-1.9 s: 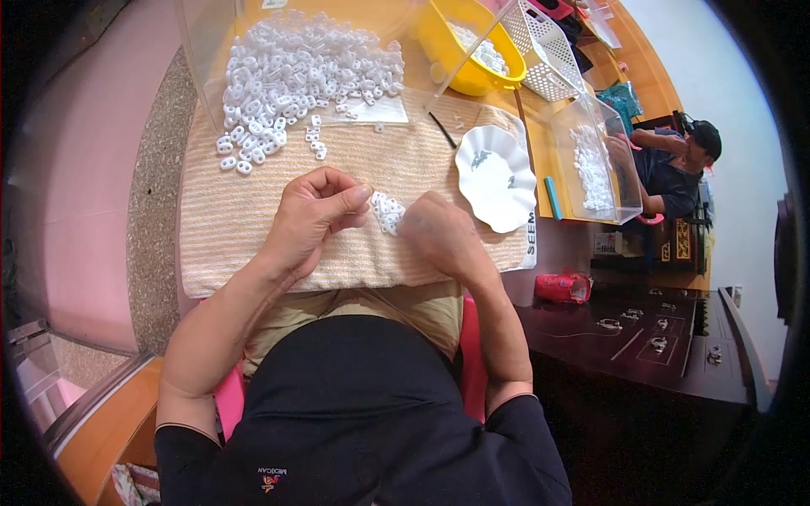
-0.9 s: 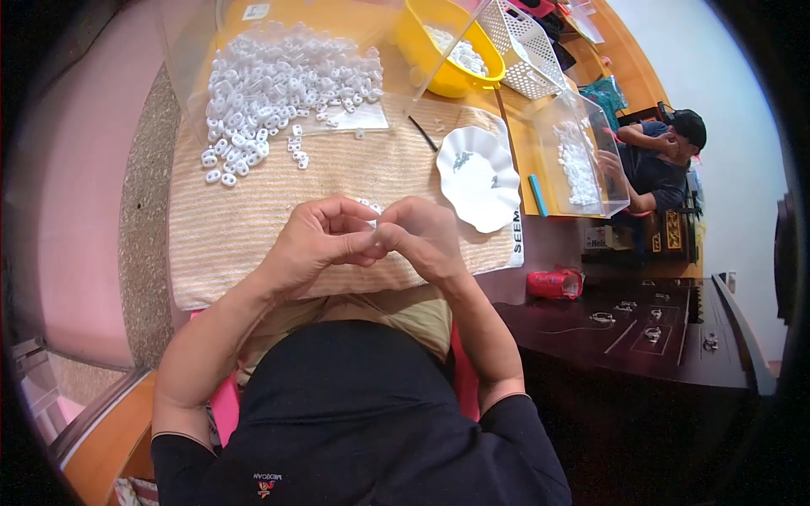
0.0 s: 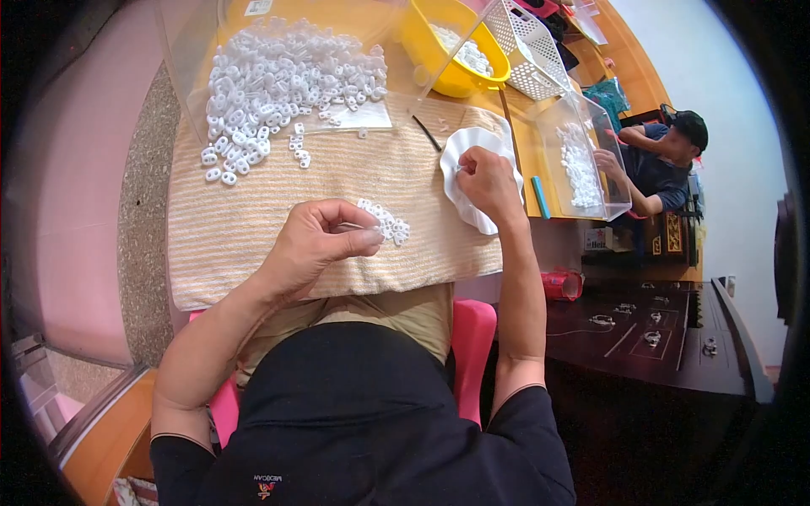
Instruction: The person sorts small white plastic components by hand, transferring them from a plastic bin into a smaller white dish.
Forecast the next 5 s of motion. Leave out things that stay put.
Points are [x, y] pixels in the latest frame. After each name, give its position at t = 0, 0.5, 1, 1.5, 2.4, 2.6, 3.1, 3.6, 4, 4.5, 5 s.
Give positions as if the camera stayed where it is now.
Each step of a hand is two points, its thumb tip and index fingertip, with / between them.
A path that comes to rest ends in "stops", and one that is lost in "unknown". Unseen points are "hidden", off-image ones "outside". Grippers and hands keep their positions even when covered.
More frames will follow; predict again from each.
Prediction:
small white plastic insert: [380, 230] [370, 222] [364, 213] [377, 224] stops
left hand: [371, 236]/[375, 228] [364, 228]/[365, 217] [358, 215]/[355, 202] [368, 226]/[373, 215] [368, 228]/[371, 218] stops
right hand: [467, 171]/[466, 164] [464, 185]/[464, 179] [412, 217]/[408, 210] [389, 225]/[383, 217] [384, 227]/[379, 225] [384, 227]/[377, 225] [380, 229]/[379, 230] [385, 226]/[376, 230] [387, 224]/[378, 223] [383, 226]/[379, 227] [385, 224]/[381, 230]

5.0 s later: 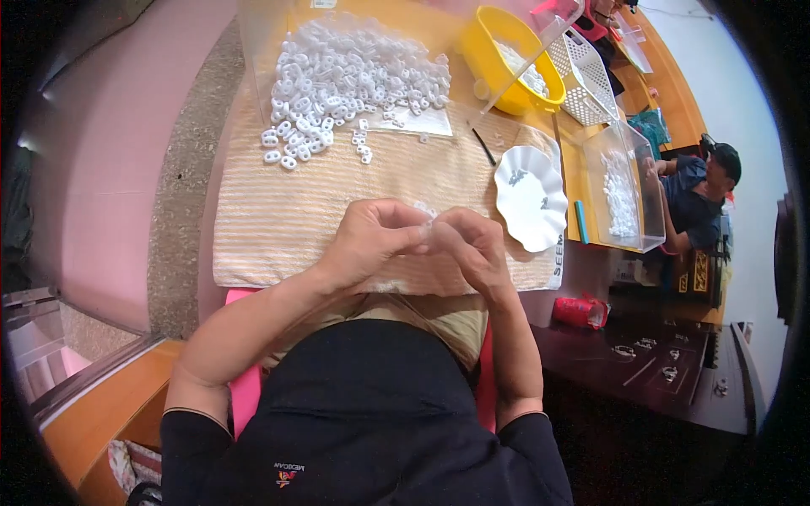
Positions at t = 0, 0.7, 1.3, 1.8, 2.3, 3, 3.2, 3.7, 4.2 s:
small white plastic insert: [428, 226] [424, 202] [421, 194] [422, 196] [425, 202] [424, 199] [421, 200] [415, 198] [411, 198]
left hand: [425, 232]/[428, 224] [411, 209]/[415, 195] [409, 202]/[413, 189] [411, 203]/[412, 191] [413, 209]/[417, 196] [415, 206]/[417, 196] [413, 207]/[414, 196] [406, 203]/[408, 193] [405, 202]/[406, 195]
right hand: [439, 227]/[433, 233] [384, 132]/[387, 124] [343, 106]/[346, 98] [348, 114]/[346, 107] [352, 151]/[355, 141] [408, 158]/[410, 146] [437, 169]/[439, 160] [445, 182]/[440, 172] [438, 211]/[431, 188]

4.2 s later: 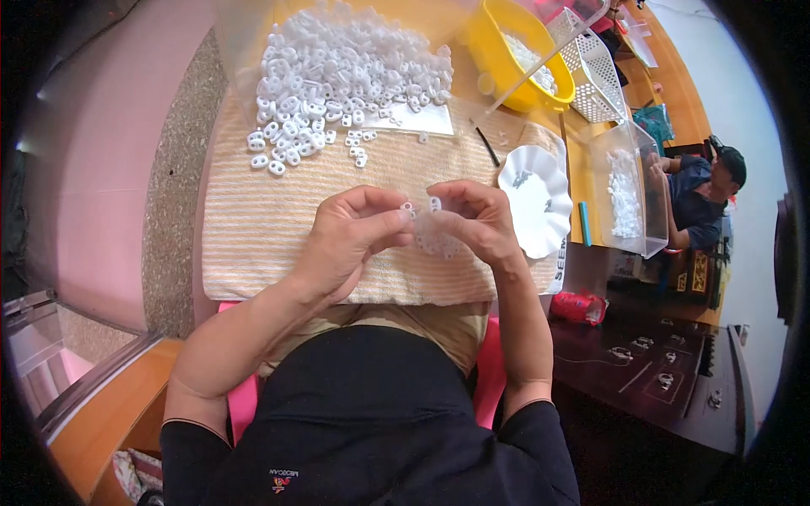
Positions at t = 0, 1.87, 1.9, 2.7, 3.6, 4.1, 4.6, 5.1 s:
small white plastic insert: [408, 209] [411, 217] [411, 217] [421, 227] hidden hidden hidden hidden
white oval plastic housing: [434, 204] [420, 218] [421, 218] [431, 228] [437, 233] hidden hidden hidden
left hand: [402, 213]/[402, 204] [405, 222]/[409, 215] [406, 221]/[408, 215] [419, 231]/[410, 230] [421, 233]/[417, 231] [410, 226]/[407, 219] [406, 208]/[403, 204] [409, 210]/[404, 207]
right hand: [436, 219]/[429, 194] [422, 230]/[414, 207] [422, 230]/[414, 207] [429, 241]/[421, 224] [434, 240]/[432, 232] [582, 101]/[584, 93] [489, 183]/[488, 169] [443, 238]/[445, 228]

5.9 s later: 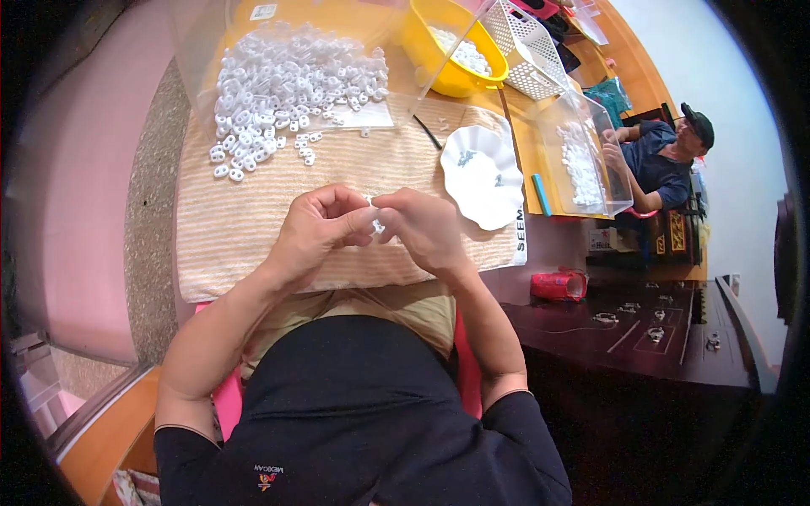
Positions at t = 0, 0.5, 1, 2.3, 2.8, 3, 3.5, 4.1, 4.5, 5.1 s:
left hand: [369, 213]/[370, 210] [372, 218]/[372, 209] [376, 231]/[385, 218] [374, 229]/[377, 221] [373, 224]/[377, 215] [373, 224]/[379, 215] [374, 225]/[379, 218] [374, 226]/[378, 218] stops
right hand: [381, 214]/[374, 206] [384, 211]/[381, 201] [486, 155]/[484, 142] [486, 159]/[482, 152] [427, 207]/[423, 201] [401, 223]/[396, 215] [390, 228]/[387, 221] [390, 228]/[385, 221] [388, 230]/[384, 227] [386, 227]/[380, 230]

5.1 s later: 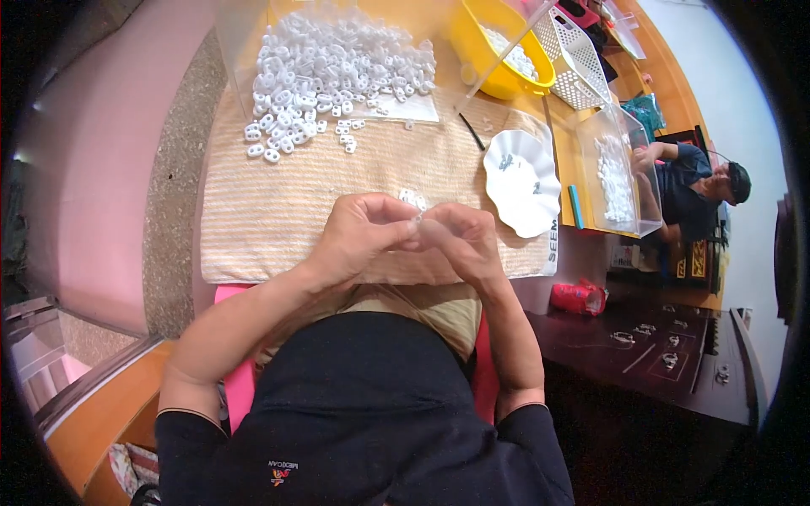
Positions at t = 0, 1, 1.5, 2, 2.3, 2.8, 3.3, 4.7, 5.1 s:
small white plastic insert: [416, 220] [412, 195] [410, 188] [410, 188] [408, 187] [402, 186] [399, 192] stops
white oval plastic housing: hidden hidden hidden hidden hidden [422, 158] [425, 183] [415, 191] [413, 196]
left hand: [414, 228]/[417, 218] [403, 201]/[408, 189] [401, 195]/[405, 184] [400, 196]/[403, 184] [400, 196]/[404, 184] [394, 192]/[398, 183] [391, 194]/[394, 185] [392, 198]/[394, 190] [393, 200]/[396, 192]
right hand: [425, 223]/[418, 227] [367, 119]/[370, 110] [359, 113]/[360, 107] [349, 117]/[354, 107] [360, 122]/[365, 109] [420, 170]/[415, 147] [425, 194]/[421, 168] [420, 207]/[410, 179] [417, 210]/[406, 184]

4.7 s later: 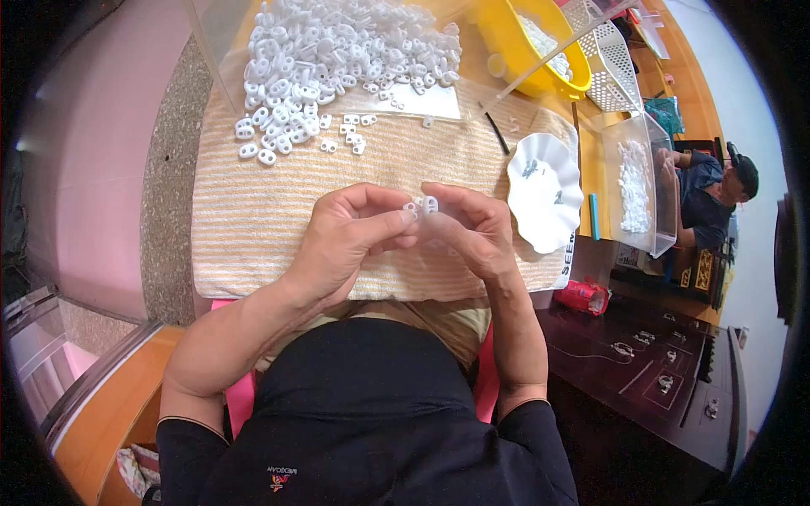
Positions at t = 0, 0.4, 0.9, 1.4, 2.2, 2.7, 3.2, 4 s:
small white plastic insert: [411, 209] [412, 211] [415, 214] [417, 215] [425, 230] hidden hidden hidden
white oval plastic housing: [430, 204] [428, 209] [424, 215] [428, 217] [435, 233] [431, 238] [432, 239] hidden
left hand: [403, 214]/[406, 203] [404, 216]/[408, 205] [406, 218]/[411, 209] [411, 218]/[413, 211] [422, 235]/[418, 227] [423, 241]/[416, 240] [425, 247]/[419, 244] [416, 219]/[414, 216]
right hand: [434, 224]/[424, 188] [431, 227]/[420, 195] [427, 231]/[417, 199] [429, 232]/[419, 204] [433, 246]/[425, 223] [427, 252]/[420, 226] [427, 259]/[422, 235] [612, 115]/[613, 103]

